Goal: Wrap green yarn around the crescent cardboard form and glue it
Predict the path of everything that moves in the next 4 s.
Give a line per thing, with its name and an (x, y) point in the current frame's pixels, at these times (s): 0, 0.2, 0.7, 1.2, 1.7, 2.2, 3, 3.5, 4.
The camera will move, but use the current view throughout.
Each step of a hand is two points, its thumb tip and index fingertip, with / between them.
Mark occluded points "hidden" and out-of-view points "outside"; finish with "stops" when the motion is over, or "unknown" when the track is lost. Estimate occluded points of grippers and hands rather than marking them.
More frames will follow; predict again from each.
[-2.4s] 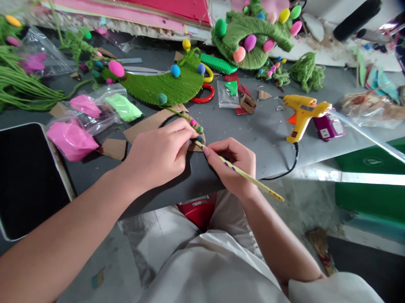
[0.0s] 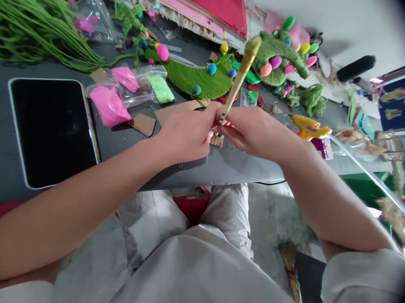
yellow pencil with purple dots: (237, 85) (247, 96) (239, 96) (237, 93) (330, 56) (269, 70) (259, 87) (264, 79) (264, 73)
small wedge-shaped cardboard piece: (216, 140) (216, 140) (216, 140) (216, 140) (217, 139) (205, 130) stops
left hand: (208, 133)/(215, 118) (208, 133)/(216, 117) (208, 134)/(217, 116) (208, 133)/(217, 117) (206, 134)/(220, 118) (207, 142)/(221, 128) (206, 148)/(221, 127) (211, 145)/(222, 127) (213, 147)/(225, 130)
right hand: (214, 134)/(217, 132) (213, 137)/(216, 134) (216, 134)/(217, 134) (217, 132)/(218, 135) (273, 77)/(269, 91) (231, 97)/(227, 100) (226, 107)/(225, 111) (228, 106)/(227, 116) (226, 105)/(223, 114)

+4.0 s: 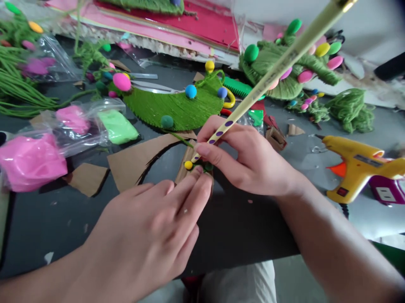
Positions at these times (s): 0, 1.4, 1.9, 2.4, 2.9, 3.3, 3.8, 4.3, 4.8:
yellow pencil with purple dots: (259, 90) (252, 78) (267, 99) (262, 97) (283, 107) (268, 172) (250, 230) (248, 193) (243, 158)
left hand: (192, 209)/(210, 178) (186, 211)/(209, 177) (186, 214)/(206, 181) (186, 222)/(204, 188) unknown
right hand: (199, 147)/(200, 160) (197, 142)/(199, 151) (194, 157)/(194, 162) (192, 158)/(195, 165) (212, 153)/(210, 157) (205, 186)/(193, 187) (207, 200)/(187, 199) (202, 193)/(179, 191) (197, 186)/(192, 189)

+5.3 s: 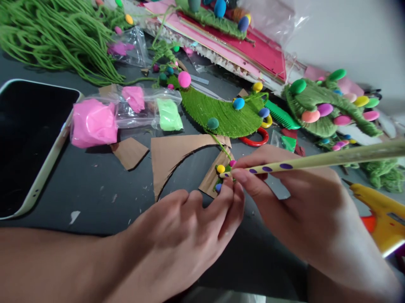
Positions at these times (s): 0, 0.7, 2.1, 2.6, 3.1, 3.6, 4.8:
yellow pencil with purple dots: (307, 162) (366, 145) (385, 187) (266, 201) (293, 202) (368, 280) (326, 158)
small green yarn star with colored balls: (225, 176) (226, 176) (219, 127) (184, 124) stops
small wedge-shaped cardboard piece: (213, 180) (213, 180) (213, 180) (213, 181) (219, 174) hidden (219, 176)
left hand: (203, 220)/(232, 197) (200, 220)/(240, 192) (197, 140)/(231, 121) (176, 206)/(219, 171) (186, 224)/(230, 196) (222, 208)/(228, 190) (226, 248)/(237, 210)
right hand: (237, 184)/(238, 186) (263, 167)/(264, 167) (309, 131)/(271, 131) (225, 197)/(222, 158) (246, 179)/(242, 156) (233, 212)/(268, 192) (239, 158)/(247, 163)

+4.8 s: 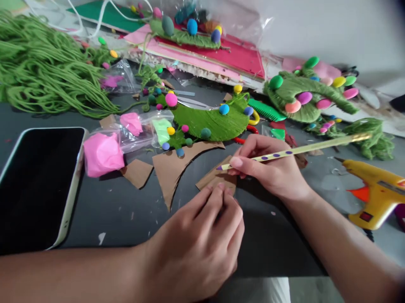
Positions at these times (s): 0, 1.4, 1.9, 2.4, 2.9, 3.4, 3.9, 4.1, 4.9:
yellow pencil with purple dots: (295, 151) (271, 157) (272, 156) (273, 157) (274, 156) (288, 155) (292, 152) (290, 152) (288, 153)
left hand: (236, 239)/(239, 205) (221, 237)/(234, 213) (223, 238)/(233, 212) (223, 238)/(234, 209) (224, 236)/(233, 207) (229, 234)/(234, 206) (224, 233)/(232, 202) (222, 233)/(232, 203) (222, 238)/(230, 206)
right hand: (230, 162)/(239, 164) (214, 170)/(232, 174) (214, 170)/(230, 174) (214, 170)/(231, 174) (215, 168)/(232, 174) (226, 157)/(241, 169) (225, 162)/(243, 169) (223, 163)/(240, 169) (223, 166)/(238, 170)

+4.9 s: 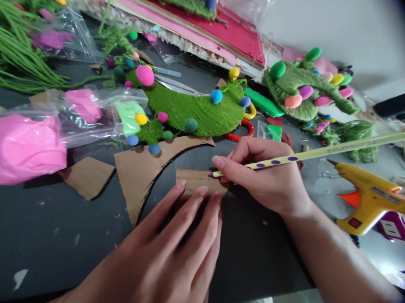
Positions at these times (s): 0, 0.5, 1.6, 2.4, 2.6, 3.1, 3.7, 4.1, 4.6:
yellow pencil with purple dots: (302, 157) (301, 155) (315, 168) (304, 163) stops
left hand: (206, 261)/(219, 220) (207, 260)/(221, 220) (209, 260)/(229, 220) (213, 265)/(232, 222) (212, 266)/(231, 221) (212, 268)/(232, 223) (212, 266)/(231, 222) stops
right hand: (213, 169)/(231, 175) (213, 168)/(232, 174) (215, 165)/(230, 171) (212, 165)/(229, 178) (212, 166)/(229, 178) (211, 166)/(228, 180) (212, 163)/(229, 179) (217, 160)/(232, 177) (217, 162)/(232, 177)

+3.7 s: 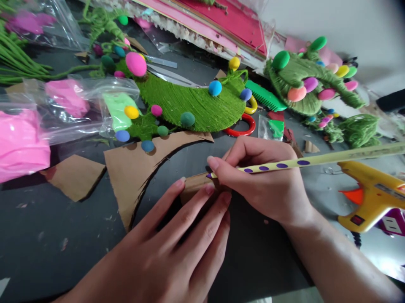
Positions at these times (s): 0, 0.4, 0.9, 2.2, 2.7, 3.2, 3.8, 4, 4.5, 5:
yellow pencil with purple dots: (311, 161) (316, 160) (313, 162) (315, 161) (315, 161) (313, 161) (308, 159) (309, 159) (309, 161) (341, 161)
small wedge-shaped cardboard piece: (202, 186) (203, 186) (202, 185) (202, 185) (202, 185) (203, 186) (202, 186) (202, 186) (201, 186) (211, 177)
left hand: (211, 268)/(231, 222) (210, 269)/(233, 225) (209, 266)/(231, 224) (208, 264)/(231, 223) (210, 266)/(231, 223) (210, 269)/(232, 225) (210, 265)/(232, 223) (209, 267)/(232, 224) (209, 264)/(230, 222) (213, 257)/(222, 206)
right hand: (210, 160)/(229, 177) (216, 157)/(232, 175) (215, 159)/(232, 175) (217, 158)/(234, 175) (217, 158)/(234, 176) (214, 158)/(232, 176) (210, 160)/(230, 177) (210, 159)/(229, 177) (209, 162)/(229, 179) (226, 144)/(239, 161)

